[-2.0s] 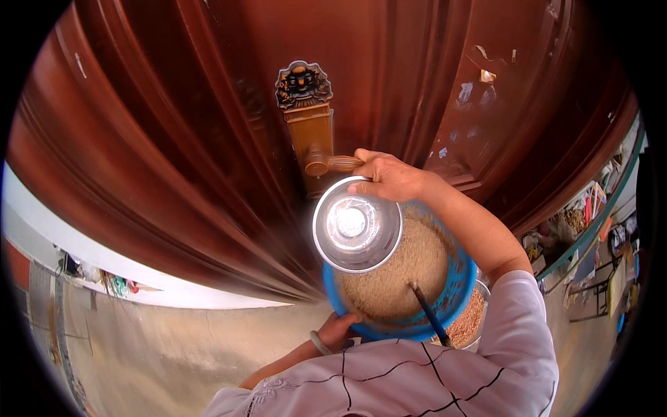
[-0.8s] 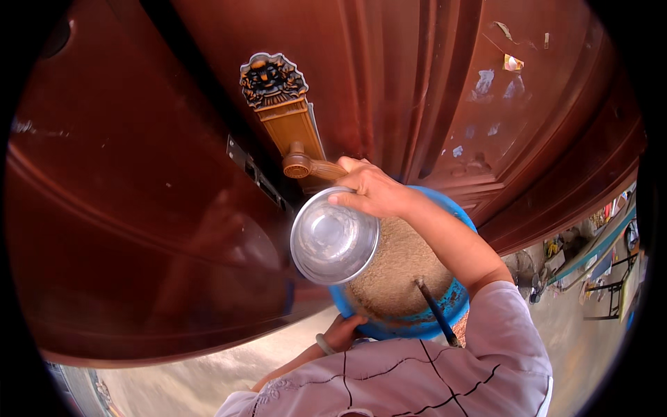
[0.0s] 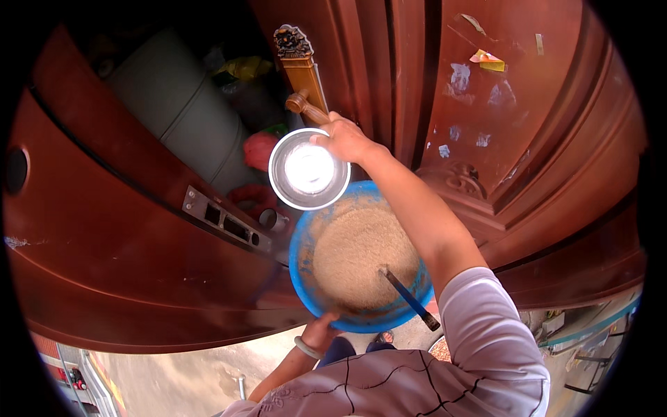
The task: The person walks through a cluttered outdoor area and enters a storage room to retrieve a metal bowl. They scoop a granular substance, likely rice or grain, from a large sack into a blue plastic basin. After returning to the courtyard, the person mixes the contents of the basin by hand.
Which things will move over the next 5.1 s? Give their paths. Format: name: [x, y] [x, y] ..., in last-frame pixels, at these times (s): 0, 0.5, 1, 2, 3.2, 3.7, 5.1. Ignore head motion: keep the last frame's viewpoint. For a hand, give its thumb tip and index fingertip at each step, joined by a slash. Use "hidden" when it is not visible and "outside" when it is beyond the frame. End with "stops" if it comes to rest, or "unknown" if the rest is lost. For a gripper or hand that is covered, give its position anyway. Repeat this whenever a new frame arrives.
blue plastic basin: [362, 256] [359, 257] [348, 251] [287, 183] [278, 156] [266, 181] [157, 298]
small steel bowl: [310, 169] [307, 160] [337, 158] [341, 62] [342, 35] [260, 119] [173, 155]
red-brown door with brass handle: [427, 115] [428, 135] [416, 99] outside [91, 365] stops
blue-handled stirring utensil: [410, 298] [408, 288] [402, 284] [331, 214] [325, 193] [326, 182] [189, 262]
left hand: [334, 316]/[341, 306] [339, 316]/[345, 305] [330, 316]/[333, 299] [256, 240]/[269, 232] [234, 214]/[249, 207] [253, 242]/[268, 240] [166, 309]/[176, 317]
right hand: [315, 139]/[319, 135] [312, 132]/[321, 128] [342, 128]/[351, 126] [361, 30]/[372, 30] [371, 1]/[380, 7] [273, 82]/[270, 79] [179, 139]/[181, 146]

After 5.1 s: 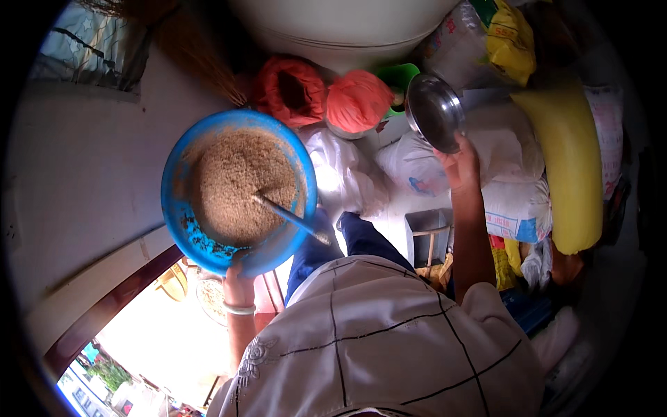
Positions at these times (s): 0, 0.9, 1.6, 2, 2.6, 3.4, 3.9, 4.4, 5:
blue plastic basin: [239, 193] [240, 212] [236, 246] [233, 253] [222, 250] [228, 250] [227, 245] [228, 243] hidden
small steel bowl: [435, 113] [319, 83] [299, 64] [290, 42] [293, 22] hidden hidden hidden hidden
blue-handled stirring utensil: [292, 218] [301, 230] [295, 248] [291, 259] [280, 257] [286, 255] [286, 250] [287, 247] hidden
left hand: [239, 263]/[239, 245] [251, 278]/[247, 263] [244, 295]/[245, 288] [242, 299]/[251, 292] [231, 300]/[249, 292] [238, 303]/[253, 294] [238, 300]/[251, 292] [238, 294]/[255, 286] unknown
right hand: [457, 131]/[449, 126] [338, 88]/[334, 90] [309, 71]/[310, 68] [297, 49]/[293, 48] [297, 21]/[296, 22] outside/[294, 1] outside outside [283, 3]/outside

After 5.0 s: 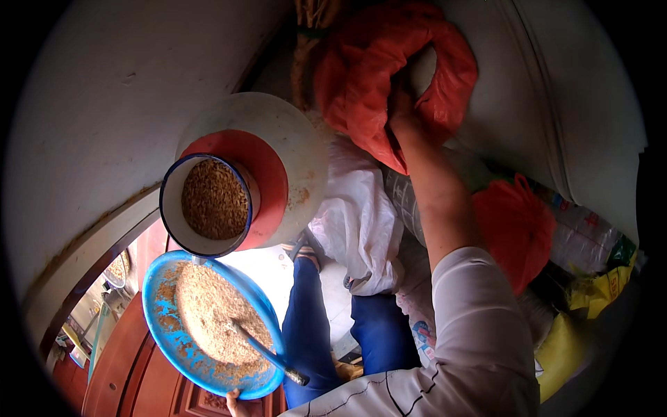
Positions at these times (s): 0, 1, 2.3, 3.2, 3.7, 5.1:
blue plastic basin: hidden hidden [223, 323] [234, 319] [234, 317] [205, 401]
small steel bowl: hidden hidden [387, 112] [289, 251] [197, 357] hidden
blue-handled stirring utensil: hidden hidden [279, 347] [297, 338] [328, 346] hidden
right hand: [391, 72]/[395, 64] [391, 88]/[386, 83] [386, 144]/[387, 131] [333, 280]/[326, 240] [230, 346]/[189, 348] unknown

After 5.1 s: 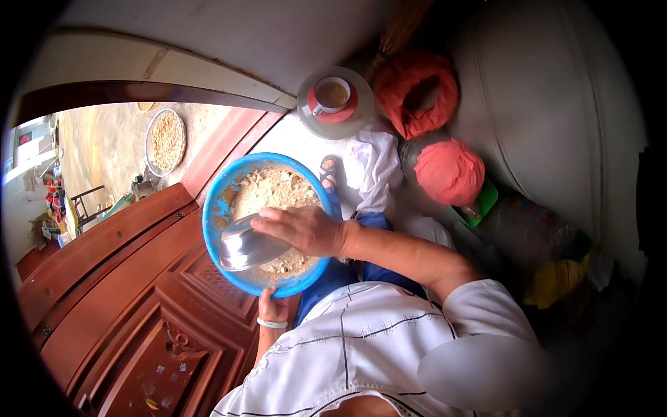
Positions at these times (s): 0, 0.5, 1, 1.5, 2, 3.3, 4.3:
blue plastic basin: [271, 221] [234, 202] [178, 190] [173, 186] [152, 160] [155, 99] [146, 79]
small steel bowl: [255, 242] [189, 251] [158, 181] [153, 172] [120, 148] [140, 81] [149, 58]
red-brown door with brass handle: [182, 328] [182, 328] [182, 328] [182, 328] [182, 328] [254, 378] [248, 350]
blue-handled stirring utensil: hidden hidden [225, 211] [217, 198] hidden [159, 104] [165, 85]
left hand: [273, 287]/[273, 271] [227, 266]/[234, 252] [181, 244]/[184, 235] [178, 240]/[180, 232] [155, 213]/[163, 204] [148, 126]/[159, 124] [130, 115]/[136, 114]
right hand: [283, 233]/[259, 223] [213, 245]/[186, 234] [176, 184]/[170, 157] [160, 169]/[168, 159] [133, 181]/[118, 172] [315, 370]/[319, 373] [329, 402]/[326, 402]

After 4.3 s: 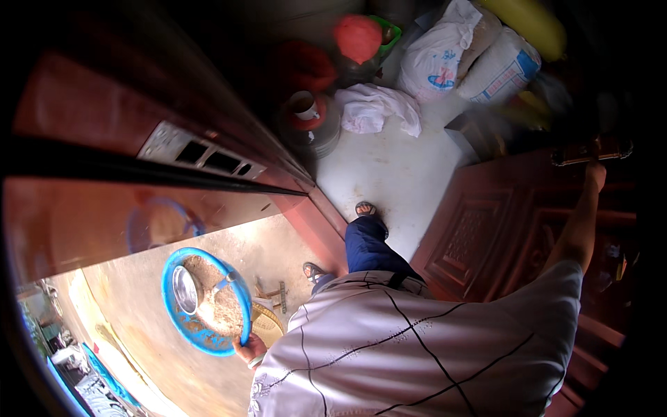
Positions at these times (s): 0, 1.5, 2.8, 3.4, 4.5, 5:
blue plastic basin: [206, 301] [210, 303] [208, 312] [209, 330] [223, 379] [233, 380]
small steel bowl: [185, 289] [190, 290] [188, 301] [190, 331] [218, 389] [237, 393]
red-brown door with brass handle: [542, 245] [327, 328] outside hidden hidden hidden
blue-handled stirring utensil: [222, 285] [238, 282] [229, 285] [209, 293] [203, 353] [210, 359]
left hand: [236, 336]/[238, 329] [243, 336]/[240, 332] [240, 338]/[241, 337] [248, 340]/[246, 336] [237, 369]/[237, 367] [232, 365]/[234, 364]
right hand: [591, 155]/[593, 163] [493, 134]/[498, 124] [481, 213]/[505, 155] [165, 194]/[163, 191] [163, 216]/[166, 210] [130, 314]/[130, 311]

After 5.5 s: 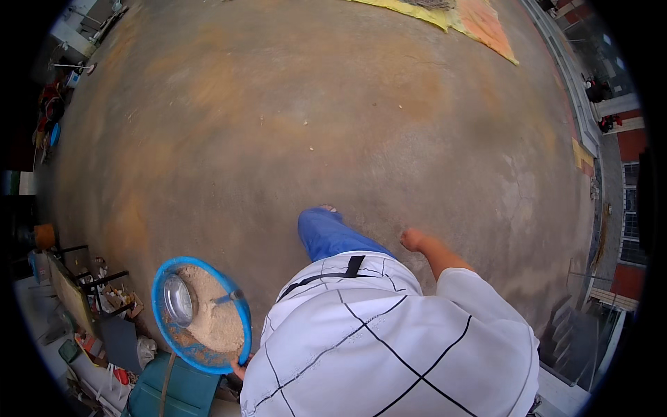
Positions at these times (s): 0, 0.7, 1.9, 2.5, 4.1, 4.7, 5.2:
blue plastic basin: [201, 315] [175, 282] [76, 152] [68, 173] [38, 208] [30, 191] [23, 186]
small steel bowl: [178, 299] [144, 265] [70, 142] [48, 162] [57, 128] [57, 120] [42, 130]
blue-handled stirring utensil: [226, 298] [218, 245] [96, 117] [78, 141] [42, 189] [34, 176] [26, 173]
left hand: [234, 356]/[236, 350] [224, 335]/[217, 326] [85, 169]/[88, 170] [74, 181]/[77, 181] [36, 210]/[39, 210] [28, 196]/[31, 197] [21, 189]/[23, 190]
right hand: [402, 241]/[406, 242] [337, 88]/[338, 89] [75, 121]/[81, 122] [51, 143]/[46, 146] [58, 120]/[59, 120] [56, 116]/[57, 116] [42, 125]/[42, 125]

